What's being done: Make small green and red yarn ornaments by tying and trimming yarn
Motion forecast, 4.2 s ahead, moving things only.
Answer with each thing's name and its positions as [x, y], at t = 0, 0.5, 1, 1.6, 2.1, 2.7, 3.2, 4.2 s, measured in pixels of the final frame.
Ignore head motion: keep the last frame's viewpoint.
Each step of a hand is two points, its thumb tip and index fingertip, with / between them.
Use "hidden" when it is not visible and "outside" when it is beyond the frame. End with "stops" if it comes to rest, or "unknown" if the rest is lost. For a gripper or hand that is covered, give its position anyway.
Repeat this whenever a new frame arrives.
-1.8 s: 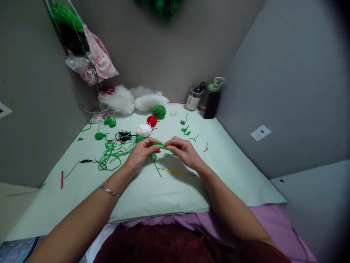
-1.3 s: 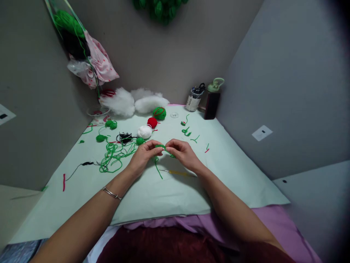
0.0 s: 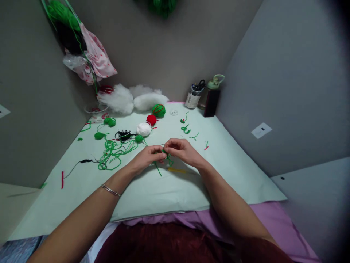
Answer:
orange-handled thread snips: hidden [171, 146] [171, 146] [171, 146] [172, 146] [174, 139] [166, 146] [174, 139]
small green and red yarn ornament: [164, 151] [168, 159] [168, 167] [164, 156] [158, 149] [156, 144] [156, 143] [160, 146]
needle threaded with green yarn: [166, 149] [176, 140] [186, 129] [180, 135] hidden hidden hidden hidden
left hand: [168, 155]/[168, 156] [173, 163]/[169, 167] [172, 165]/[170, 169] [167, 157]/[165, 156] [162, 144]/[160, 147] [158, 143]/[157, 140] [159, 143]/[157, 139] [162, 147]/[159, 139]
right hand: [166, 149]/[166, 152] [173, 137]/[174, 140] [186, 126]/[189, 132] [180, 131]/[181, 135] [172, 144]/[169, 145] [177, 142]/[174, 140] [164, 147]/[165, 154] [163, 145]/[166, 147]

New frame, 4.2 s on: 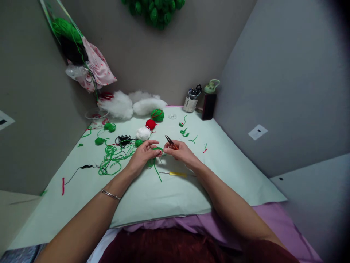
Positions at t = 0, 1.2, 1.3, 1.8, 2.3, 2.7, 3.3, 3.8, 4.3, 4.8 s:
orange-handled thread snips: [172, 143] [170, 142] [170, 142] [169, 142] [168, 144] [160, 159] [161, 164] [174, 138] [173, 139] [187, 135]
small green and red yarn ornament: [159, 150] [161, 149] [161, 149] [160, 149] [145, 136] [109, 123] [110, 129] [112, 134] stops
needle threaded with green yarn: hidden hidden hidden hidden hidden hidden hidden [163, 150] [165, 148] [174, 138]
left hand: [161, 150]/[158, 143] [161, 148]/[160, 151] [161, 148]/[160, 151] [161, 148]/[159, 150] [146, 135]/[145, 138] [111, 125]/[108, 127] [110, 131]/[108, 130] [159, 146]/[161, 145] [168, 158]/[168, 158] [168, 164]/[166, 166]
right hand: [162, 149]/[165, 150] [162, 149]/[165, 150] [162, 149]/[164, 151] [162, 149]/[164, 151] [164, 149]/[162, 152] [161, 159]/[158, 161] [166, 161]/[166, 164] [167, 143]/[168, 144] [164, 144]/[165, 143] [177, 133]/[179, 135]

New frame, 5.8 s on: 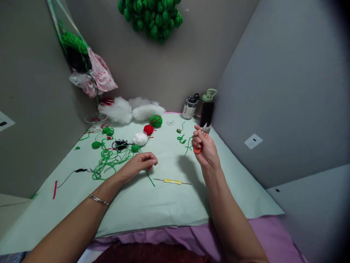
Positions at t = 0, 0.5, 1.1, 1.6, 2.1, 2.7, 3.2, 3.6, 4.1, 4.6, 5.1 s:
orange-handled thread snips: [203, 135] [215, 130] [178, 121] [179, 132] [184, 142] [186, 142] [185, 143] [186, 142] [186, 143] [179, 148] [174, 150]
small green and red yarn ornament: [145, 161] [145, 161] [145, 161] [145, 161] [145, 161] [145, 161] [145, 161] [148, 159] [158, 155] [159, 152] [161, 154]
needle threaded with green yarn: [192, 136] [200, 135] [174, 125] [170, 134] [175, 144] [176, 143] [175, 144] [177, 143] [176, 143] [167, 152] [164, 152]
left hand: [157, 160]/[155, 165] [161, 166]/[159, 169] [160, 166]/[159, 169] [110, 138]/[112, 136] [112, 136]/[112, 133] [111, 133]/[110, 131] [115, 137]/[118, 133] [149, 162]/[151, 160] [159, 155]/[160, 155] [160, 148]/[155, 149] [154, 144]/[152, 145]
right hand: [196, 131]/[197, 128] [198, 125]/[201, 127] [170, 122]/[173, 123] [167, 132]/[171, 133] [174, 140]/[176, 143] [175, 141]/[178, 143] [175, 142]/[177, 144] [176, 141]/[178, 144] [176, 141]/[178, 144] [165, 151]/[166, 148] [161, 153]/[165, 155]

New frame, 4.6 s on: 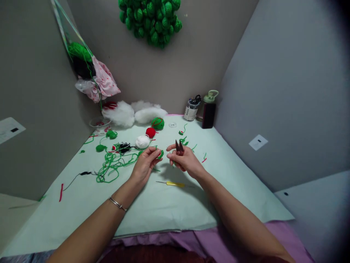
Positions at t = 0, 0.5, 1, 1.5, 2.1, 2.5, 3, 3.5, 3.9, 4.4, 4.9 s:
orange-handled thread snips: [180, 150] [176, 152] [180, 150] [181, 149] [181, 152] [180, 154] [181, 157] [181, 160] [180, 154] [176, 155] [174, 158]
small green and red yarn ornament: [160, 154] [163, 156] [164, 156] [161, 155] [161, 156] [163, 158] [165, 161] [166, 164] [165, 161] [161, 157] [161, 159]
needle threaded with green yarn: [168, 154] [166, 154] [169, 152] [169, 153] [169, 155] [170, 157] [171, 161] [170, 164] [170, 158] [168, 155] [165, 158]
left hand: [162, 150]/[157, 151] [156, 147]/[153, 148] [164, 157]/[163, 155] [164, 158]/[160, 154] [165, 159]/[164, 156] [166, 160]/[165, 158] [167, 164]/[166, 161] [168, 166]/[167, 164] [168, 163]/[166, 162] [166, 159]/[163, 157] [166, 160]/[164, 159]
right hand: [166, 154]/[168, 151] [162, 155]/[166, 157] [167, 152]/[169, 155] [170, 153]/[174, 156] [172, 155]/[168, 155] [172, 157]/[169, 158] [173, 160]/[170, 161] [172, 163]/[170, 165] [171, 159]/[171, 158] [169, 155]/[166, 153] [166, 158]/[163, 156]

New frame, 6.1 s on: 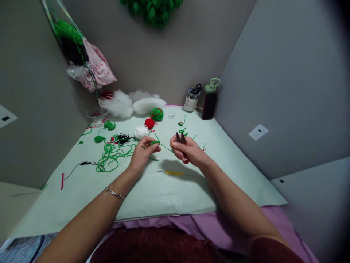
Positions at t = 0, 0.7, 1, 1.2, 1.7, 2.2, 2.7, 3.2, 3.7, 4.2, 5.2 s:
orange-handled thread snips: [182, 143] [179, 140] [176, 141] [174, 144] [171, 150] [172, 150] [175, 148] [175, 149] [175, 148] [178, 140] [178, 143]
small green and red yarn ornament: [155, 142] [160, 144] [161, 145] [161, 146] [160, 150] [161, 148] [162, 147] [162, 147] [161, 146] [158, 145] [162, 150]
left hand: [161, 144]/[156, 143] [162, 146]/[158, 141] [163, 147]/[159, 145] [163, 147]/[160, 146] [161, 145]/[158, 149] [165, 149]/[161, 147] [165, 148]/[162, 147] [164, 149]/[159, 148] [163, 148]/[158, 148] [162, 147]/[156, 142] [164, 151]/[163, 143]
right hand: [172, 142]/[173, 146] [168, 146]/[169, 145] [165, 147]/[166, 146] [166, 148]/[165, 147] [164, 151]/[159, 150] [165, 151]/[161, 148] [166, 150]/[166, 147] [165, 151]/[167, 151] [167, 151]/[168, 153] [173, 145]/[171, 143] [171, 146]/[170, 147]

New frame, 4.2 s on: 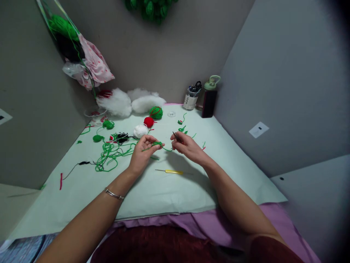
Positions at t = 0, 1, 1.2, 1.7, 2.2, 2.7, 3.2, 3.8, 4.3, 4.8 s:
orange-handled thread snips: [177, 138] [178, 142] [178, 142] [177, 147] [176, 143] [174, 147] [170, 153] [182, 141] [187, 133] [170, 149]
small green and red yarn ornament: [157, 144] [162, 148] [162, 148] [164, 152] [163, 150] [161, 148] [157, 150] [159, 153] [159, 149] [158, 152]
needle threaded with green yarn: [172, 146] [169, 145] [169, 146] [168, 150] [167, 147] [164, 148] [167, 143] [172, 136] [177, 132] [163, 142]
left hand: [161, 145]/[155, 141] [163, 150]/[162, 142] [163, 150]/[163, 142] [165, 153]/[166, 146] [166, 151]/[166, 145] [165, 150]/[162, 146] [165, 154]/[161, 149] [164, 155]/[163, 152] [163, 148]/[161, 146] [162, 147]/[159, 146]
right hand: [172, 143]/[170, 141] [171, 145]/[169, 146] [171, 146]/[169, 147] [169, 150]/[167, 151] [169, 148]/[167, 148] [166, 148]/[163, 149] [164, 151]/[159, 153] [172, 136]/[174, 138] [178, 133]/[176, 131] [165, 148]/[163, 149]

